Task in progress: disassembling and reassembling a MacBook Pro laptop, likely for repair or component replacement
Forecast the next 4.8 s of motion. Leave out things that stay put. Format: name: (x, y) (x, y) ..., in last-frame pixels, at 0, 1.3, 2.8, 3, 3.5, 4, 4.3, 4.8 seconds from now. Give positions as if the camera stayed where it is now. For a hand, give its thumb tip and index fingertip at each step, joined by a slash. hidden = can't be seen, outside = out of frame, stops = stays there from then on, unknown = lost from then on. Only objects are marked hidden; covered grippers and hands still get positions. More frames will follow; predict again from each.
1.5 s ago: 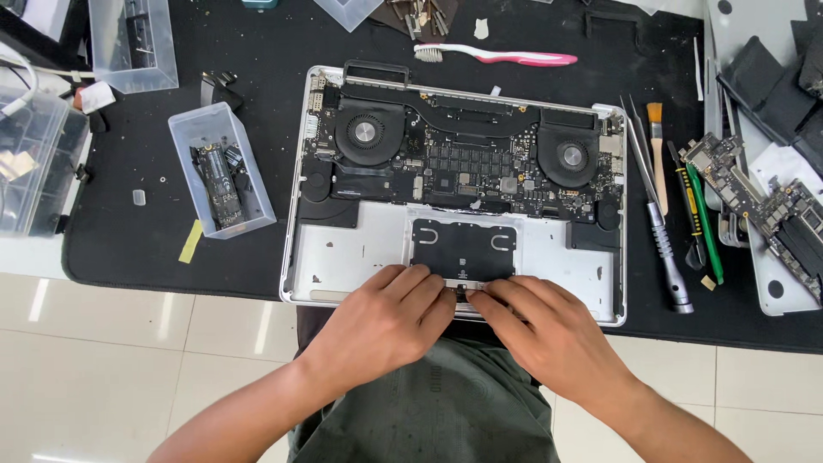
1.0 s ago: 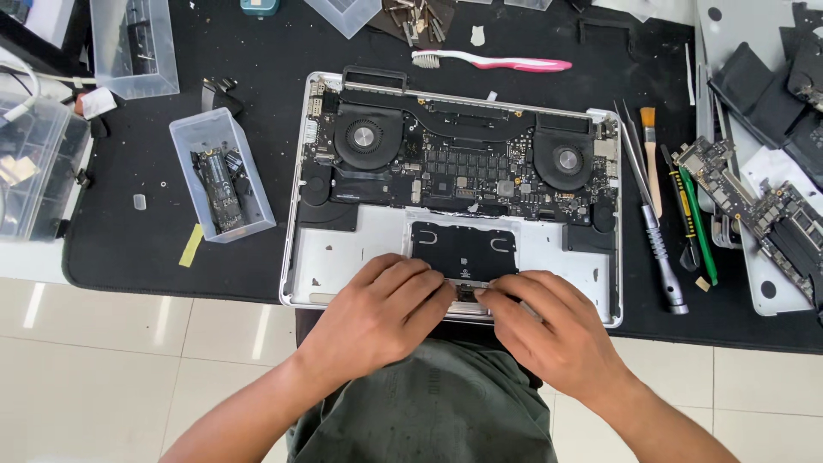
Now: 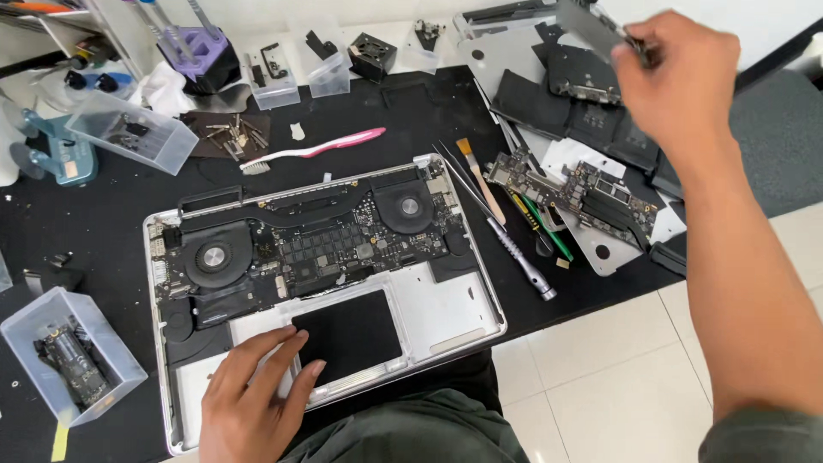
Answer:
black trackpad with metal bracket: (602, 31) (579, 55) (572, 48) (594, 52) (598, 52) (602, 49) (604, 39) (589, 52)
spare black trackpad with metal bracket: (583, 75) (583, 75) hidden hidden (604, 71) (605, 66) (606, 56) (589, 79)
black multi-cell laptop battery: (598, 129) (598, 129) (598, 129) (598, 129) (613, 131) (624, 128) (638, 117) (652, 137)
left hand: (319, 364)/(305, 335) (541, 134)/(545, 90) (552, 65)/(561, 46) (549, 56)/(553, 57) (580, 85)/(567, 59) (599, 80)/(577, 50) (604, 67)/(579, 45) (534, 65)/(558, 63)
right hand: (620, 55)/(623, 42) (607, 84)/(601, 69) (600, 59)/(593, 40) (631, 107)/(645, 56) (634, 174)/(655, 98) (646, 164)/(660, 100) (667, 161)/(691, 102) (672, 184)/(717, 137)

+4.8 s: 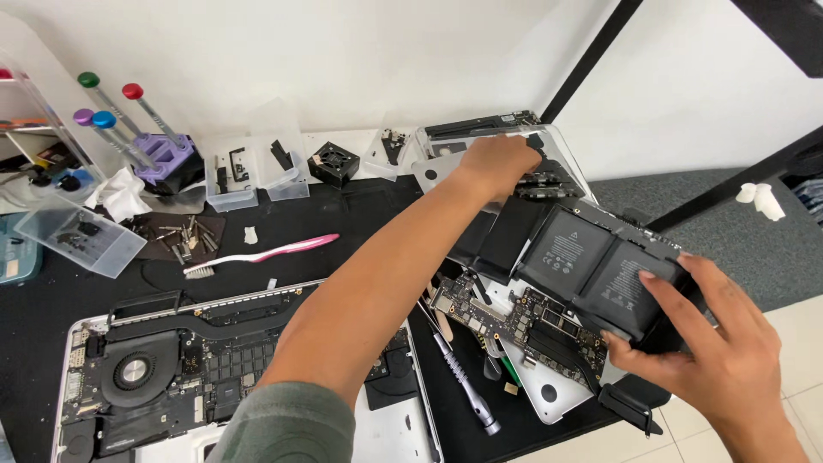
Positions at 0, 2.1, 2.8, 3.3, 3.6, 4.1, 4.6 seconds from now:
black trackpad with metal bracket: (545, 167) (424, 205) stops
spare black trackpad with metal bracket: (545, 192) (416, 248) stops
black multi-cell laptop battery: (594, 268) (335, 438) outside outside outside (263, 461) outside
left hand: (493, 175)/(515, 175) outside/(188, 430) outside outside outside outside outside
right hand: (613, 321)/(650, 282) outside/(362, 428) outside/(285, 452) outside/(279, 445) outside/(306, 433) outside/(365, 408) outside/(354, 448)

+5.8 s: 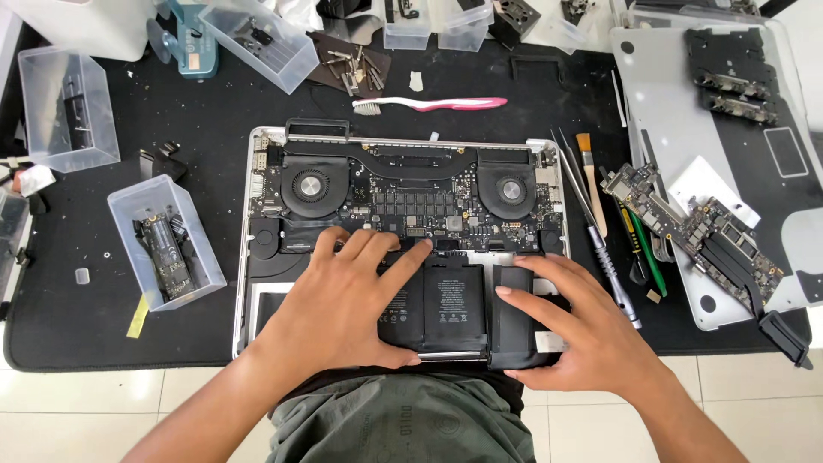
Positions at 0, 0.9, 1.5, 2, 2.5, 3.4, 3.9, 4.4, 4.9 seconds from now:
black multi-cell laptop battery: (424, 306) (415, 301) (403, 304) (409, 301) (413, 294) (419, 298) stops
left hand: (415, 361)/(421, 242) (408, 361)/(402, 255) (317, 379)/(283, 303) (314, 349)/(284, 299) (297, 335)/(288, 326) (315, 365)/(290, 356) (334, 359)/(287, 317) (368, 358)/(301, 292) (374, 377)/(307, 308)
right hand: (504, 363)/(504, 292) (498, 365)/(488, 294) (494, 351)/(493, 298) (500, 351)/(502, 304) (546, 333)/(551, 316) (532, 363)/(555, 338) (537, 355)/(559, 333) (536, 351)/(558, 327) (506, 353)/(521, 307)

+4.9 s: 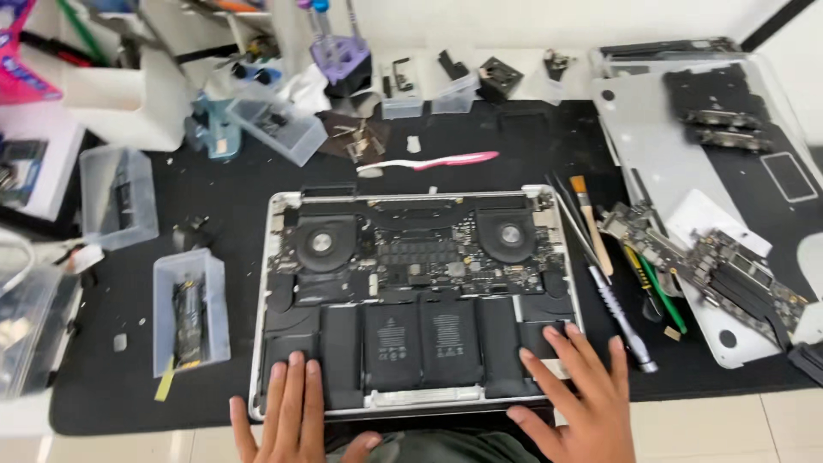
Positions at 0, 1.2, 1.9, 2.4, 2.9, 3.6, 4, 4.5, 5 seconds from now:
left hand: (380, 434)/(313, 365) (556, 403)/(504, 319) (565, 393)/(507, 325) (530, 347)/(511, 320) (527, 333)/(513, 337) stops
right hand: (514, 404)/(524, 353) (518, 309)/(513, 296) (525, 307)/(514, 302) (531, 311)/(517, 303) (528, 321)/(515, 307) (518, 329)/(514, 310) (525, 326)/(513, 311) (527, 321)/(513, 312) (528, 319)/(514, 314)

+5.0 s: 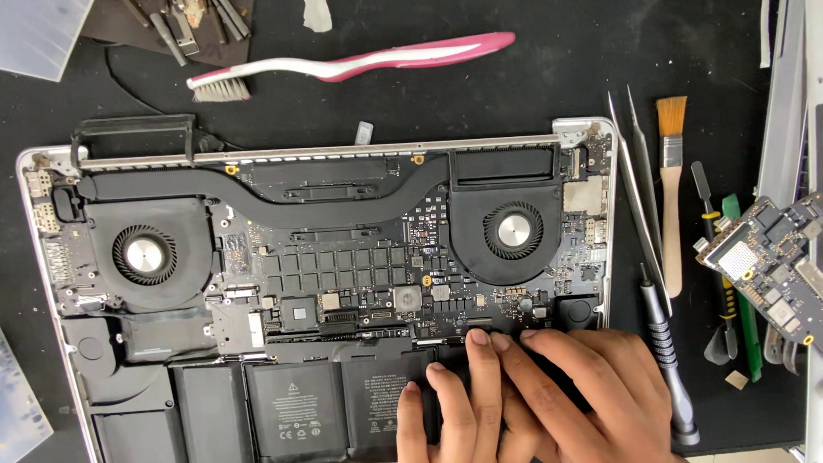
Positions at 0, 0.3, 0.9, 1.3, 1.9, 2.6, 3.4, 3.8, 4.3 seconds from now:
left hand: (519, 375)/(497, 371) (516, 379)/(500, 383) outside/(502, 367) outside/(337, 391) (263, 372)/(217, 331) (221, 409)/(182, 380) (204, 439)/(166, 395) (183, 455)/(150, 407) outside/(132, 418)
right hand: (520, 376)/(499, 342) (512, 376)/(508, 347) (692, 370)/(695, 343) (599, 320)/(617, 290) (553, 309)/(581, 257) (554, 307)/(571, 264) (559, 281)/(572, 250) (505, 290)/(519, 259) (74, 130)/(83, 84)

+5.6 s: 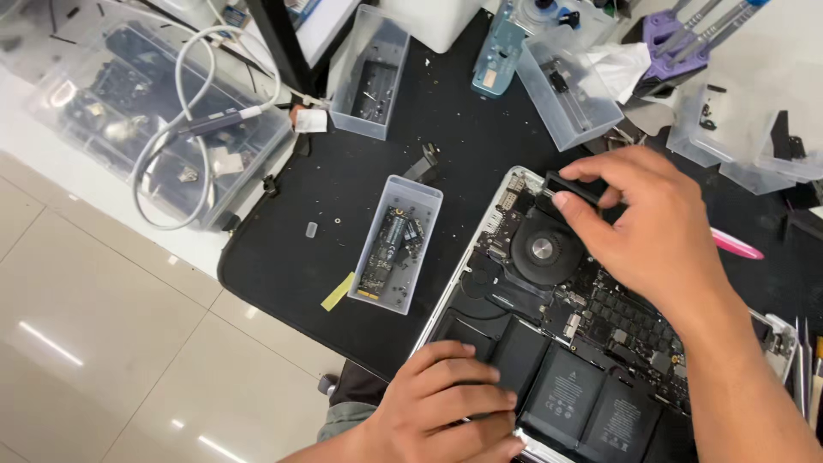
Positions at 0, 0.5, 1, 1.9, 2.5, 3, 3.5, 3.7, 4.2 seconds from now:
black flex ribbon cable: (423, 162) (418, 170) (507, 167) (498, 403) (496, 361) (481, 366) (495, 357) (496, 359) (504, 336)
left hand: (520, 437)/(502, 417) (411, 304)/(360, 248) (418, 318)/(362, 256) (429, 406)/(436, 385) (441, 358)/(441, 336) (448, 363)/(453, 347) (462, 367)/(458, 350) (464, 370)/(457, 351) (477, 384)/(468, 366)
right hand: (562, 201)/(560, 179) (418, 162)/(412, 156) (534, 154)/(530, 133) (548, 366)/(539, 351) (556, 337)/(553, 320) (554, 353)/(542, 320) (579, 370)/(556, 323) (582, 376)/(558, 322) (568, 376)/(554, 333)

